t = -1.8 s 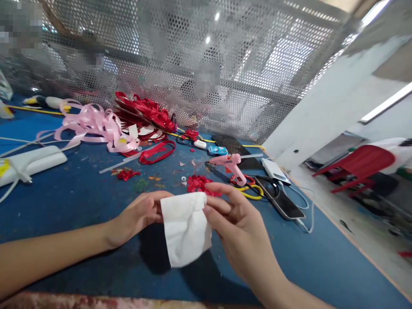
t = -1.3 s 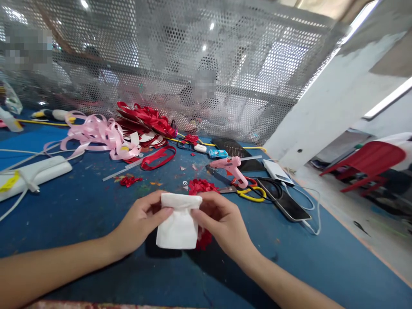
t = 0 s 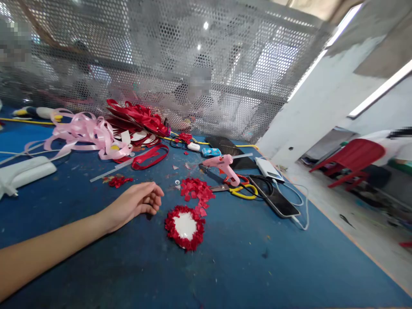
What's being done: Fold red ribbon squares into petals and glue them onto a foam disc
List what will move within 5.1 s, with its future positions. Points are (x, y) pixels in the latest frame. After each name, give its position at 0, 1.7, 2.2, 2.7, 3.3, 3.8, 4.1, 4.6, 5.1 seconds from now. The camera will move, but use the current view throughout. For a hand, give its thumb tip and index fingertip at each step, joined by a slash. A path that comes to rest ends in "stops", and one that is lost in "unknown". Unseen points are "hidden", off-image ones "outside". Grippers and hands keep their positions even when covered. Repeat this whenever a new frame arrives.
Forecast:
white tissue: hidden hidden hidden hidden (178, 225) (181, 230) (173, 245) (168, 238) (171, 236)
left hand: (159, 182)/(162, 195) (158, 183)/(163, 196) (157, 183)/(161, 196) (174, 224)/(180, 221) (175, 220)/(176, 218) (172, 232)/(179, 218) (171, 242)/(176, 217) (174, 243)/(172, 226) (177, 245)/(172, 228)

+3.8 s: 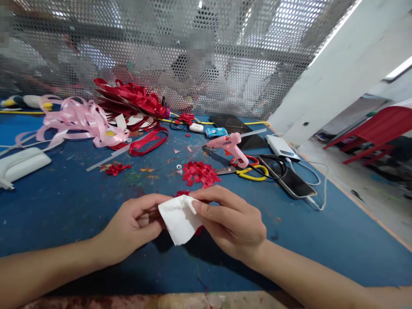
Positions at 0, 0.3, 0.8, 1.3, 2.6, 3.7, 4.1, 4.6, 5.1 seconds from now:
white tissue: (180, 219) (172, 236) (167, 227) (170, 225) hidden (284, 100) (225, 122) (216, 129) (216, 129)
left hand: (172, 221)/(180, 205) (171, 231)/(175, 205) (174, 232)/(171, 214) (177, 235)/(171, 217) (155, 200)/(177, 204) (167, 193)/(173, 208) (171, 191)/(174, 198) (167, 187)/(169, 192) (167, 191)/(161, 199)
right hand: (199, 208)/(189, 212) (190, 222)/(178, 222) (183, 230)/(174, 230) (169, 239)/(179, 240) unknown

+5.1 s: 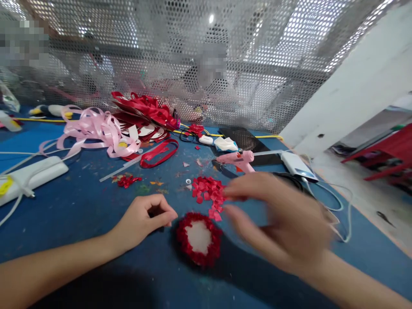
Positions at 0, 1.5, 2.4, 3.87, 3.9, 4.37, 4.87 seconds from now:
white foam disc with red petals: (198, 239) (198, 239) (196, 244) (170, 199) stops
pink hot glue gun: (239, 160) (239, 160) (239, 160) (239, 160) (239, 160) (258, 156) (257, 187)
small red ribbon square: hidden hidden hidden (196, 246) (196, 245) (194, 236) (182, 217)
left hand: (176, 212)/(170, 219) (179, 225)/(177, 233) (184, 260)/(195, 214) (196, 245)/(196, 249) (196, 244)/(196, 248) (193, 234)/(194, 232) (182, 213)/(182, 213)
right hand: (210, 208)/(205, 201) (196, 214)/(194, 221) (227, 198)/(238, 214) (240, 206)/(247, 204) (251, 191)/(260, 188) (260, 171)/(259, 164) unknown

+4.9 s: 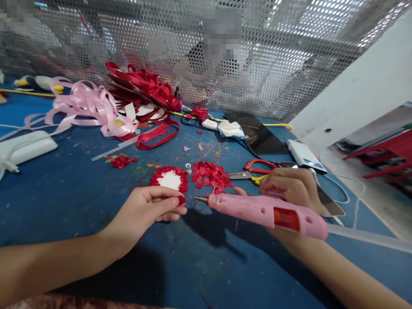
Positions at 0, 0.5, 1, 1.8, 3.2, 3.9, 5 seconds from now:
pink hot glue gun: (268, 170) (261, 223) (254, 224) (253, 224) (245, 147) stops
small red ribbon square: (182, 201) (183, 205) (183, 208) (183, 211) (185, 219) (185, 221) (194, 243)
left hand: (181, 196)/(181, 196) (185, 203)/(181, 201) (184, 206)/(183, 203) (184, 206)/(184, 205) (184, 212)/(179, 203) (185, 214)/(178, 207) (191, 232)/(199, 226)

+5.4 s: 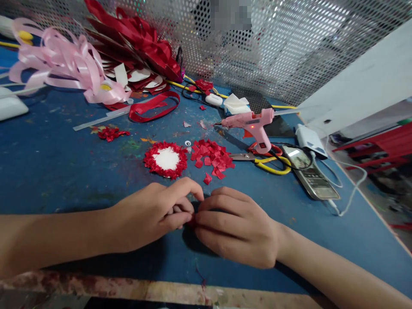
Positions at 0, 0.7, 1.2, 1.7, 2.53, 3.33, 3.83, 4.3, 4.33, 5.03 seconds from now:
small red ribbon square: (193, 221) (194, 213) (195, 211) (198, 207) (201, 203) (194, 208) (193, 204) (194, 206) stops
left hand: (190, 212)/(202, 203) (190, 204)/(195, 192) (191, 204)/(196, 192) (188, 202)/(194, 189) (188, 206)/(200, 189) (188, 206)/(196, 196) (185, 200)/(192, 177) (185, 203)/(199, 173) (185, 203)/(199, 173) (187, 198)/(195, 174)
right hand: (201, 230)/(199, 235) (203, 216)/(198, 220) (202, 212)/(198, 218) (206, 210)/(204, 217) (209, 206)/(208, 212) (204, 213)/(201, 219) (201, 209)/(200, 210) (199, 211)/(197, 210) (199, 211)/(197, 210) (202, 211)/(200, 215)

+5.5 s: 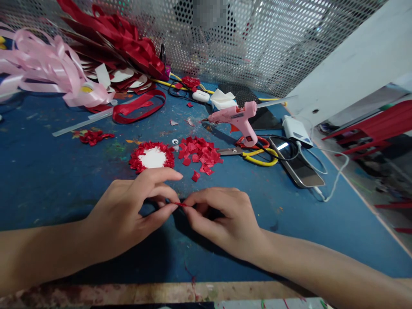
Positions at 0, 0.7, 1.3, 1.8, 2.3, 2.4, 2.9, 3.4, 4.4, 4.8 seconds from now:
small red ribbon square: (181, 205) (178, 213) (179, 208) (179, 212) (159, 169) (151, 152) (152, 151) hidden hidden hidden
left hand: (171, 201)/(179, 178) (171, 209)/(182, 197) (171, 206)/(177, 194) (171, 209)/(181, 194) (154, 170)/(156, 165) (148, 155)/(148, 143) (147, 149)/(151, 138) (143, 145)/(147, 136) (143, 144)/(144, 148) (142, 146)/(144, 150)
right hand: (186, 205)/(184, 210) (183, 213)/(182, 216) (186, 209)/(185, 215) (185, 211)/(183, 216) (191, 209)/(187, 206) (195, 206)/(191, 204) stops

